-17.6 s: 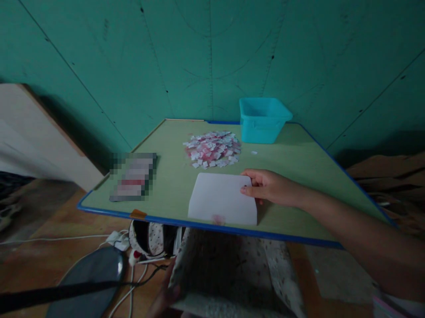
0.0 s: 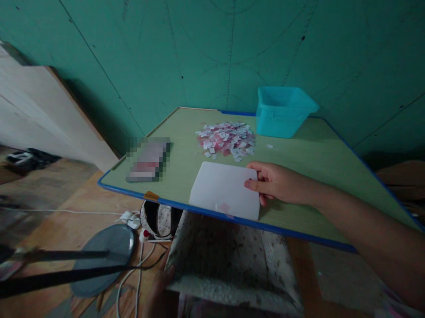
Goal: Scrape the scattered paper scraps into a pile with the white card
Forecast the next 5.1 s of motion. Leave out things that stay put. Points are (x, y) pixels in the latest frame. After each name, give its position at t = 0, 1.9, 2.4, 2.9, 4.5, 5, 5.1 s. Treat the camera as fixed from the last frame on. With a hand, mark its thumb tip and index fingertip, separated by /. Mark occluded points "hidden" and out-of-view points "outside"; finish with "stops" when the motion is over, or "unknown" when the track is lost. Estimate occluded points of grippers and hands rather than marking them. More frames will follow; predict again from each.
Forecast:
white card: (225, 190) (255, 148) (255, 147) (253, 154) (247, 156) (242, 162) (238, 168)
pink paper scraps: hidden hidden hidden (222, 167) (218, 171) (215, 188) (215, 188)
right hand: (243, 185)/(244, 184) (268, 141)/(270, 142) (268, 141)/(270, 141) (268, 144)/(270, 144) (262, 148)/(263, 148) (257, 155)/(259, 155) (254, 160)/(256, 160)

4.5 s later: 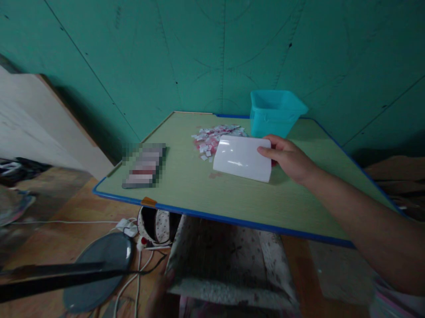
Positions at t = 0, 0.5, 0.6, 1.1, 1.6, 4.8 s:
white card: (242, 158) (238, 164) (234, 170) (230, 176) (228, 188) (232, 173)
pink paper scraps: (214, 174) (212, 190) (212, 190) (212, 207) (217, 211) hidden
left hand: (171, 267)/(179, 252) (166, 264)/(173, 250) (166, 263)/(174, 250) (164, 264)/(171, 250) (167, 260)/(175, 248) (168, 265)/(170, 261)
right hand: (256, 149)/(258, 150) (252, 157)/(254, 157) (250, 162)/(251, 161) (246, 170)/(247, 170) (244, 181)/(246, 182) (248, 165)/(248, 164)

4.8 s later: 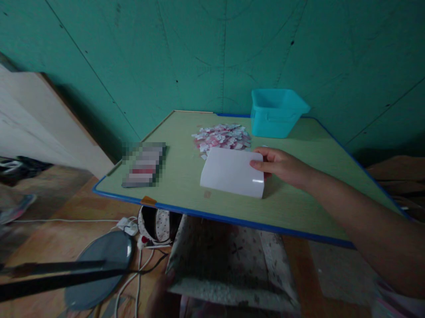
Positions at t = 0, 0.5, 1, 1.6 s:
small pink paper scrap: (207, 194) (206, 198) (206, 203) (206, 203)
left hand: (167, 264)/(170, 260) (167, 265)/(171, 261) (167, 261)/(172, 255) (165, 262)/(173, 251)

